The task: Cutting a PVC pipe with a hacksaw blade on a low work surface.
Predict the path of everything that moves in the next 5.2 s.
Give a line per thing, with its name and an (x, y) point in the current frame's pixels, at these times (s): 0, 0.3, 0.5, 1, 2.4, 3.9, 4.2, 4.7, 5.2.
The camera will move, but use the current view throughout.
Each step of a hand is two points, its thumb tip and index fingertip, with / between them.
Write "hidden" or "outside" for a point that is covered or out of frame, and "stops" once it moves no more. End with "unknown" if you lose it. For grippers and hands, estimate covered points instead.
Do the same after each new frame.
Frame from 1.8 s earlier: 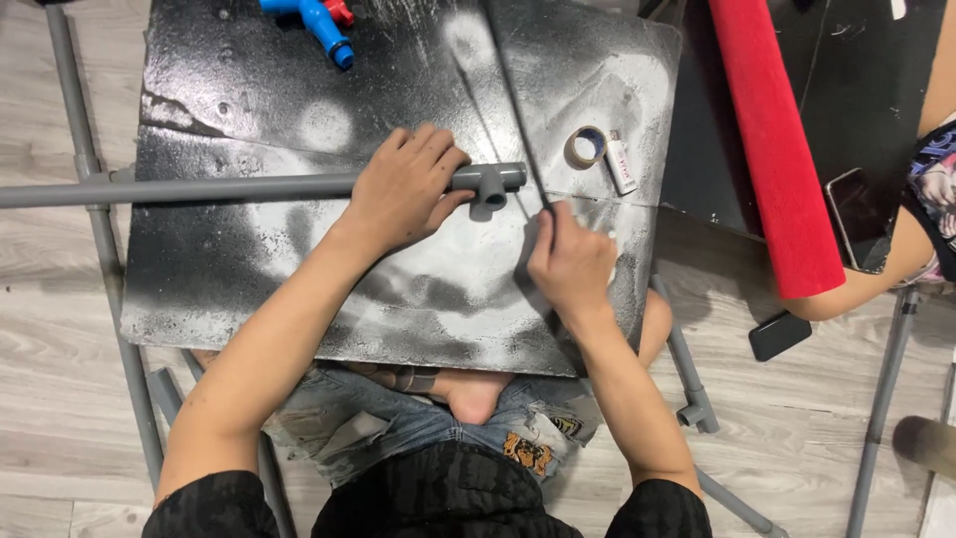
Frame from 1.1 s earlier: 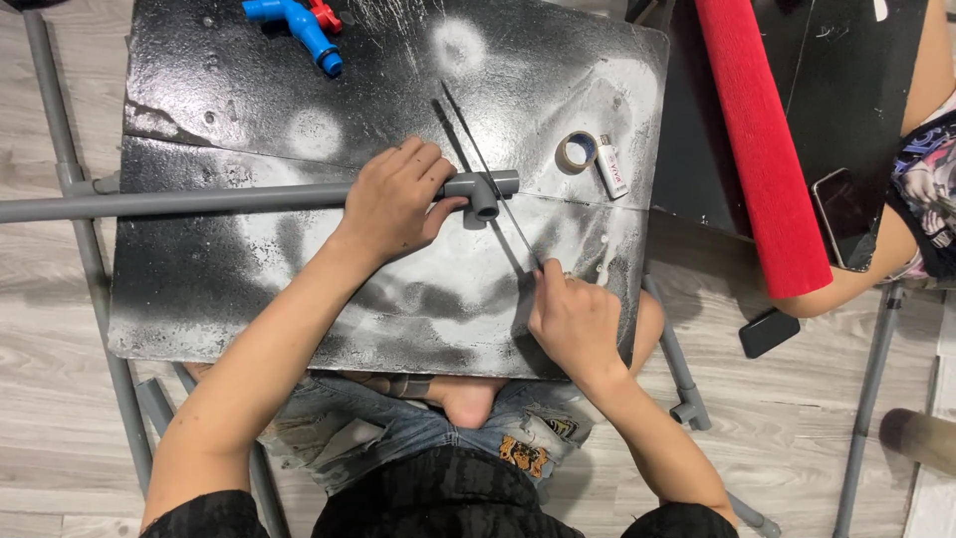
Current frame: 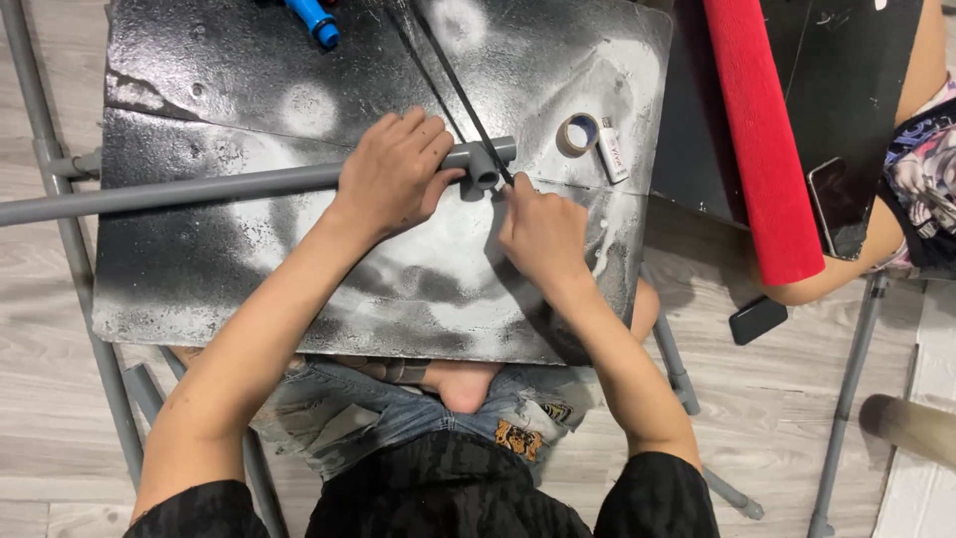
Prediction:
long gray PVC pipe with tee fitting: (260, 184) (264, 185) (264, 184) (258, 186) (247, 185) (242, 176) stops
black hacksaw blade: (459, 88) (509, 187) (474, 114) (510, 173) (452, 74) (471, 39) (466, 43) (460, 52) (459, 54)
left hand: (460, 166)/(439, 154) (462, 169)/(443, 156) (466, 167)/(450, 150) (462, 161)/(445, 139) (463, 167)/(440, 154) (465, 158)/(448, 137) stops
right hand: (511, 192)/(519, 205) (563, 289)/(573, 298) (526, 222)/(536, 222) (570, 273)/(579, 286) (509, 182)/(514, 199) (518, 166)/(520, 188) (514, 167)/(518, 190) stops

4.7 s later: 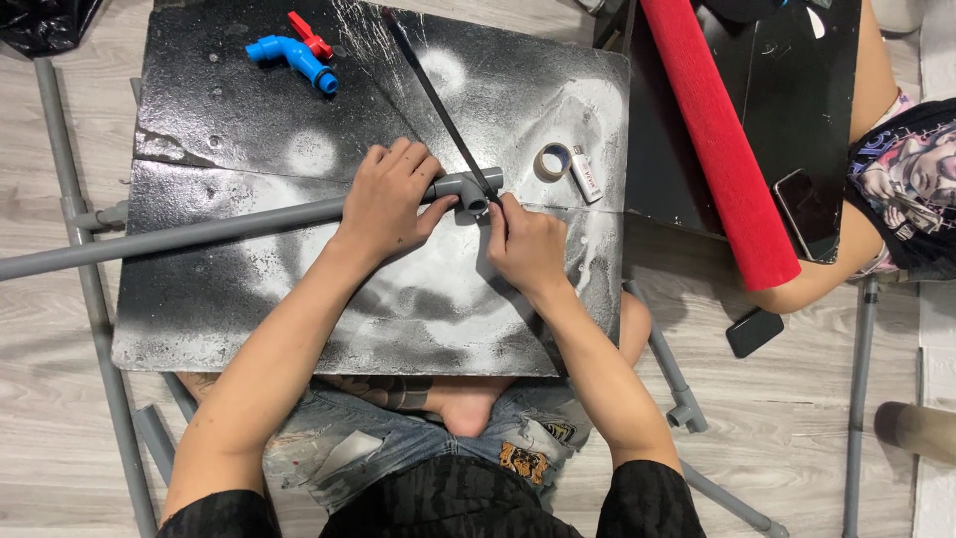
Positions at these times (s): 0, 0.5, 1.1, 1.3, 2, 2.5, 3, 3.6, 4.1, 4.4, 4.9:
black hacksaw blade: (441, 108) (440, 109) (496, 91) (505, 95) (495, 92) stops
left hand: (452, 193)/(435, 178) (452, 196)/(435, 179) (413, 172)/(442, 157) (408, 166)/(438, 151) (416, 145)/(422, 131) (416, 144)/(417, 124) (429, 169)/(432, 150) (424, 174)/(429, 137) (425, 173)/(429, 151) (429, 170)/(433, 141) (428, 169)/(436, 151)
right hand: (493, 203)/(499, 222) (492, 205)/(501, 221) (502, 223)/(506, 213) (501, 223)/(508, 211) (496, 211)/(506, 212) stops

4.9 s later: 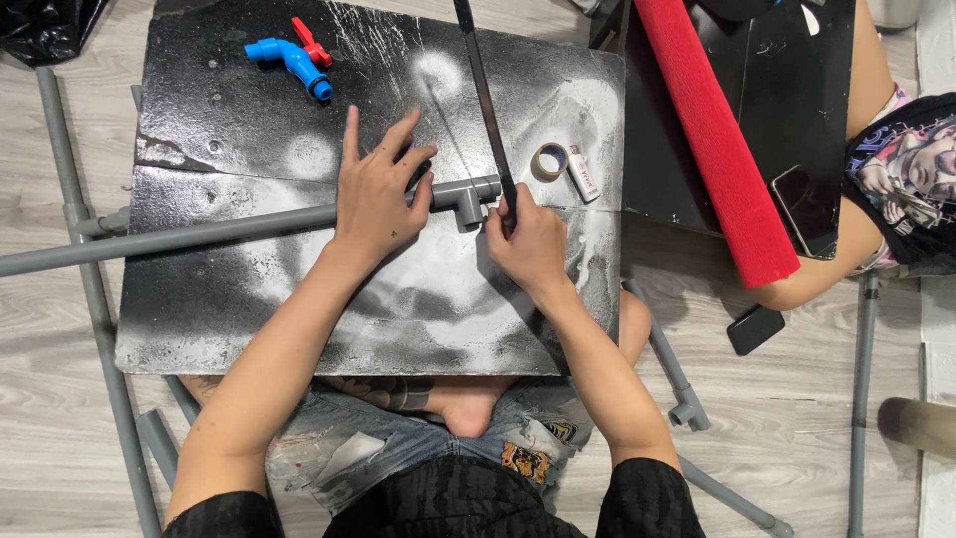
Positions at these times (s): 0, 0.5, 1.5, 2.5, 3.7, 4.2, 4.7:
long gray PVC pipe with tee fitting: (254, 227) (252, 219) (252, 219) (252, 219) (250, 216) (253, 215) (248, 207)
black hacksaw blade: (484, 96) (485, 95) (486, 94) (486, 95) (471, 101) (457, 108) (451, 120)
left hand: (426, 171)/(434, 154) (403, 154)/(411, 135) (378, 119)/(377, 129) (369, 125)/(375, 109) (433, 179)/(434, 160) (437, 203)/(431, 179) (434, 182)/(425, 165)

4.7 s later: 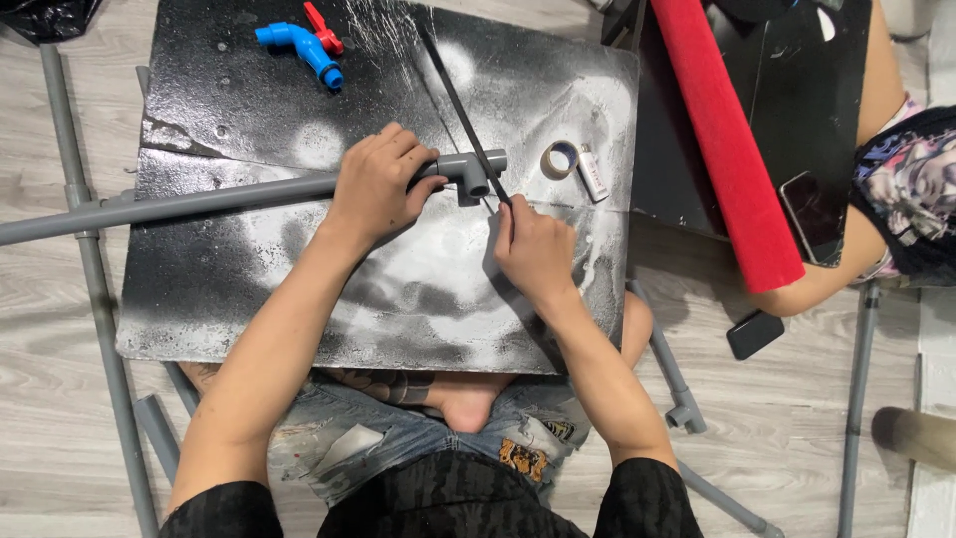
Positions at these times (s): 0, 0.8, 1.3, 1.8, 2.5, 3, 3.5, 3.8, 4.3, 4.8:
long gray PVC pipe with tee fitting: (257, 194) (249, 198) (259, 196) (258, 192) (276, 198) (271, 206) (262, 212) stops
black hacksaw blade: (462, 114) (463, 121) (488, 183) (456, 116) (469, 142) (456, 128) (454, 128) (495, 204) (492, 194) (473, 164)
right hand: (506, 205)/(509, 221) (506, 217)/(520, 233) (531, 280)/(544, 292) (503, 212)/(512, 216) (511, 233)/(520, 231) (499, 213)/(512, 215) (500, 215)/(507, 223) (555, 296)/(565, 295) (554, 296)/(562, 290) (532, 263)/(544, 235)

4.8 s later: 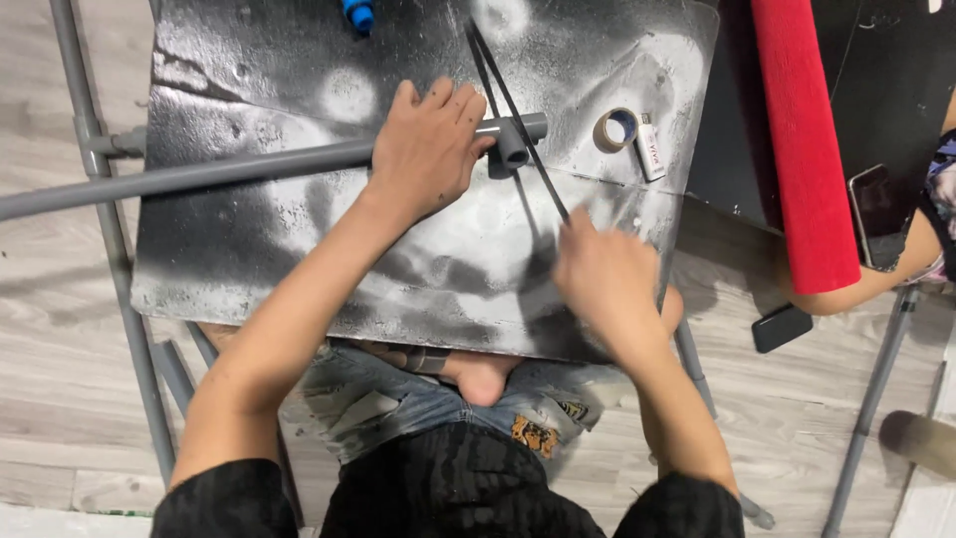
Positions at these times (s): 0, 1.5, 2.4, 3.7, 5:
long gray PVC pipe with tee fitting: (276, 163) (291, 176) stops
black hacksaw blade: (517, 120) (507, 95) (536, 169) (542, 169) (506, 113)
right hand: (571, 240)/(587, 209) (550, 196)/(562, 192) (599, 280)/(606, 274) (599, 280)/(612, 284) (563, 220)/(576, 215)

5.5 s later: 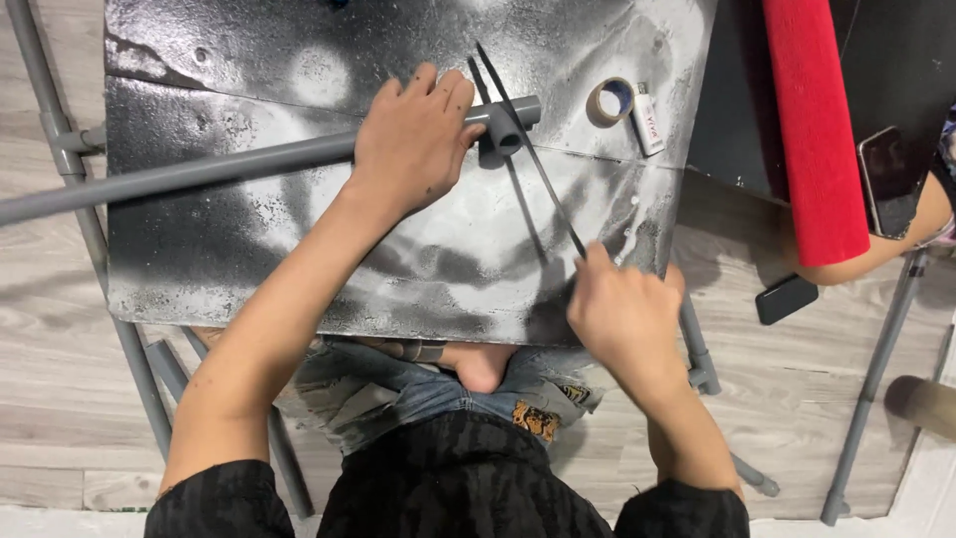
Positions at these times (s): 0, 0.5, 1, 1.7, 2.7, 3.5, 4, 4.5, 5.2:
black hacksaw blade: (532, 151) (534, 157) (511, 114) (537, 166) (502, 88) (526, 142) (534, 152) (523, 136) (531, 153)
right hand: (593, 265)/(601, 261) (595, 271)/(605, 271) (568, 244)/(577, 221) (598, 280)/(609, 279) (563, 220)/(573, 210) (590, 253)/(604, 252) (595, 261)/(609, 263) (582, 253)/(596, 251) (592, 269)/(605, 266)

